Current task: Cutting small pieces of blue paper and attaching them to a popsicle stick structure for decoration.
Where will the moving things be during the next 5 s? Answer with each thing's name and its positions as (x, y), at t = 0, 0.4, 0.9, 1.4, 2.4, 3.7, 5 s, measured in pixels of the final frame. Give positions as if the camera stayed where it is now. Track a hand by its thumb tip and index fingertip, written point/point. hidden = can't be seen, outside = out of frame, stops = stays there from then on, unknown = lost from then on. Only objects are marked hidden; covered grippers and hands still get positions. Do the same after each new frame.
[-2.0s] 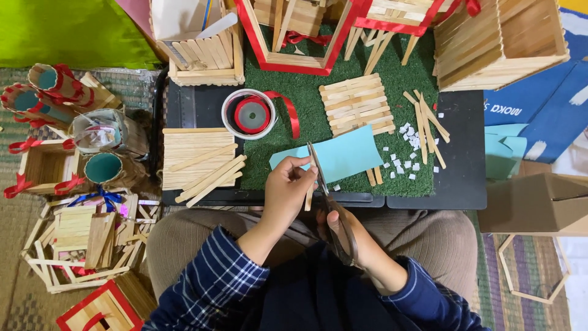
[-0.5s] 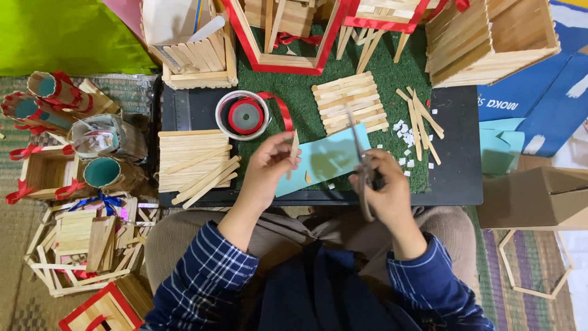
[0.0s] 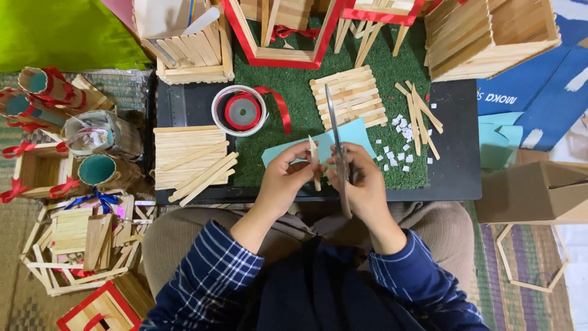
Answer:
metal scissors with dark handles: (339, 156) (351, 158) (342, 186) (338, 183) (335, 184) (335, 188) (353, 137)
wooden popsicle stick: (314, 163) (304, 157) (295, 151) (313, 162) (315, 158) (318, 162) (330, 112)
left hand: (318, 166)/(315, 143) (304, 161)/(312, 147) (292, 161)/(295, 139) (316, 165)/(319, 144) (314, 164)/(316, 142) (319, 165)/(322, 144) (330, 117)/(335, 100)
right hand: (326, 170)/(329, 164) (333, 177)/(338, 168) (342, 227)/(334, 192) (347, 216)/(321, 191) (339, 214)/(313, 185) (336, 221)/(319, 188) (360, 159)/(339, 151)

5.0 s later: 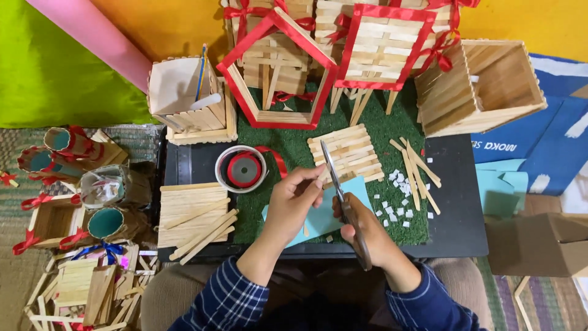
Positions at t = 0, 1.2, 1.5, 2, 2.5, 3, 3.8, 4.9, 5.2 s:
metal scissors with dark handles: (343, 202) (343, 217) (341, 216) (350, 208) (344, 218) (339, 218) stops
wooden popsicle stick: (321, 179) (296, 186) (297, 187) (290, 180) (291, 185) (299, 197) stops
left hand: (321, 184)/(325, 168) (308, 187)/(313, 187) (309, 189)/(314, 189) (302, 182)/(306, 180) (301, 186)/(304, 179) (309, 194)/(306, 202) stops
right hand: (346, 227)/(333, 212) (357, 246)/(331, 224) (357, 250)/(329, 224) (364, 236)/(336, 223) (358, 244)/(329, 217) (350, 246)/(322, 220) (352, 251)/(327, 228) (350, 248)/(322, 219) (350, 252)/(323, 222)

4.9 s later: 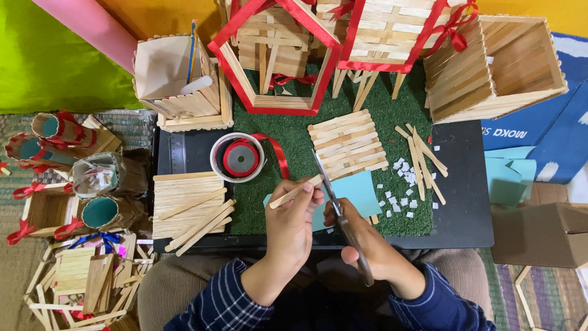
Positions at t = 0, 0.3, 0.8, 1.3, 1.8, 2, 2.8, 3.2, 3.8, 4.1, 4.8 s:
metal scissors with dark handles: (340, 214) (339, 216) (341, 218) (341, 218) (338, 220) (357, 202) (391, 183) (372, 203) (351, 224) (349, 224) (354, 212)
wooden popsicle stick: (296, 191) (294, 192) (293, 196) (290, 193) (286, 190) (289, 189) (349, 212) (310, 189) (302, 202) (304, 202) (298, 184)
left hand: (308, 189)/(304, 194) (308, 189)/(304, 195) (311, 195)/(307, 197) (309, 193)/(306, 193) (305, 197)/(295, 199) (308, 196)/(307, 188) (337, 205)/(350, 189) (305, 193)/(313, 184) (310, 205)/(311, 201) (309, 206)/(312, 200) (297, 192)/(299, 187)
right hand: (353, 252)/(322, 212) (353, 255)/(324, 216) (358, 263)/(324, 220) (361, 262)/(328, 225) (364, 264)/(330, 228) (380, 242)/(343, 226) (370, 200)/(367, 205) (368, 246)/(359, 216) (373, 262)/(333, 225) (371, 262)/(335, 228) (379, 251)/(337, 219)

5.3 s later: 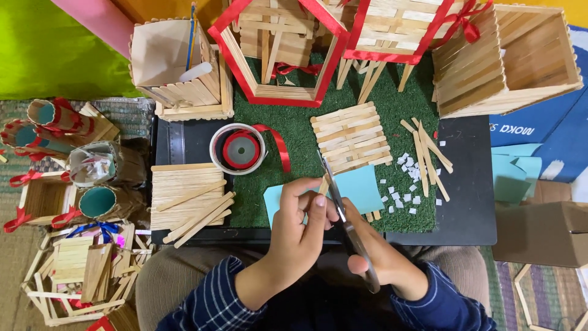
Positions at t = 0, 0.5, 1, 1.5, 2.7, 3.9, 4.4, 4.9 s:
metal scissors with dark handles: (345, 221) (347, 221) (348, 221) (353, 211) (334, 220) (329, 227) (330, 236) (385, 207)
wooden popsicle stick: (322, 190) (323, 191) (324, 191) (311, 181) (313, 183) (308, 199) (310, 206) (293, 190)
left hand: (325, 203)/(321, 185) (327, 203)/(323, 179) (328, 203)/(326, 188) (313, 188)/(315, 181) (318, 194)/(317, 185) (308, 190)/(305, 190) (309, 197)/(305, 193) (281, 165)/(288, 157)
right hand: (367, 267)/(324, 199) (368, 265)/(331, 197) (359, 265)/(324, 206) (370, 255)/(329, 198) (347, 263)/(313, 209) (343, 247)/(322, 250) (345, 246)/(324, 256) (366, 229)/(386, 206)

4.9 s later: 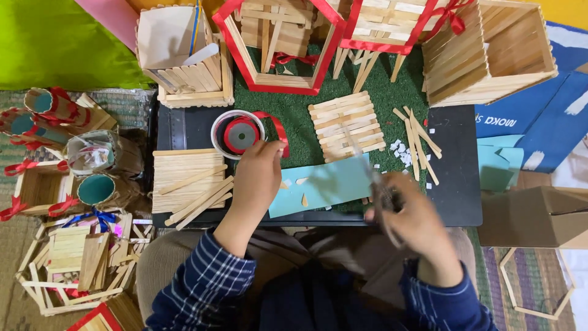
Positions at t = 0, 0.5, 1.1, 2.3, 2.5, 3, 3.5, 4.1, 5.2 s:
metal scissors with dark handles: (377, 188) (417, 148) (414, 150) (410, 153) stops
wooden popsicle stick: (290, 175) (272, 160) stops
light blue paper strip: (320, 185) (320, 185) (320, 185) (320, 185) (320, 185) (320, 185) (320, 185) (320, 185) (337, 183)
small rounded wooden chip: (284, 185) hidden hidden (314, 172) (314, 172) (315, 171) (312, 171) (311, 173) (305, 187)
small rounded wooden chip: (301, 180) hidden hidden (321, 171) (318, 171) (317, 175) (317, 172) (317, 174) (309, 186)
left hand: (279, 151)/(286, 143) (298, 178)/(309, 180) (304, 196)/(304, 199) (313, 174)/(315, 161) (313, 173)/(316, 166) (315, 175)/(318, 162) (314, 179)/(313, 160) (315, 178)/(312, 167) (291, 187)/(297, 171)
right hand: (359, 210)/(378, 190) (410, 164)/(436, 157) (408, 156)/(423, 148) (324, 173)/(321, 163) (323, 176)/(322, 167) (323, 176)/(321, 169) (319, 176)/(319, 170) (320, 181)/(319, 182) (316, 192)/(316, 190)

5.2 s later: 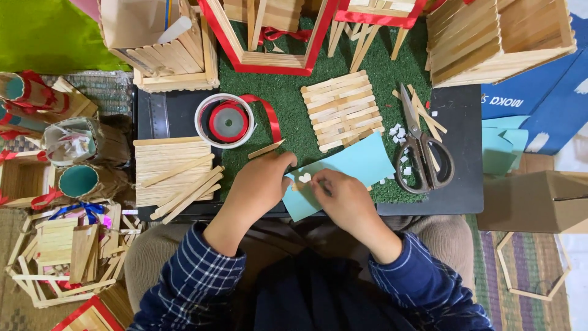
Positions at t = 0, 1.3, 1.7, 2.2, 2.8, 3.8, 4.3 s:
small rounded wooden chip: (307, 177) (304, 182) (309, 181) (321, 172) (321, 170) hidden hidden
left hand: (287, 178)/(294, 160) (295, 181)/(294, 178) (304, 179)/(305, 169) (300, 175)/(301, 163) (297, 169)/(300, 167) (294, 169)/(300, 166) (292, 166)/(299, 162)
right hand: (314, 184)/(314, 182) (313, 190)/(316, 187) (313, 188)/(314, 186) (327, 183)/(330, 182) (312, 186)/(316, 182) (310, 182)/(306, 177) (311, 183)/(302, 176)

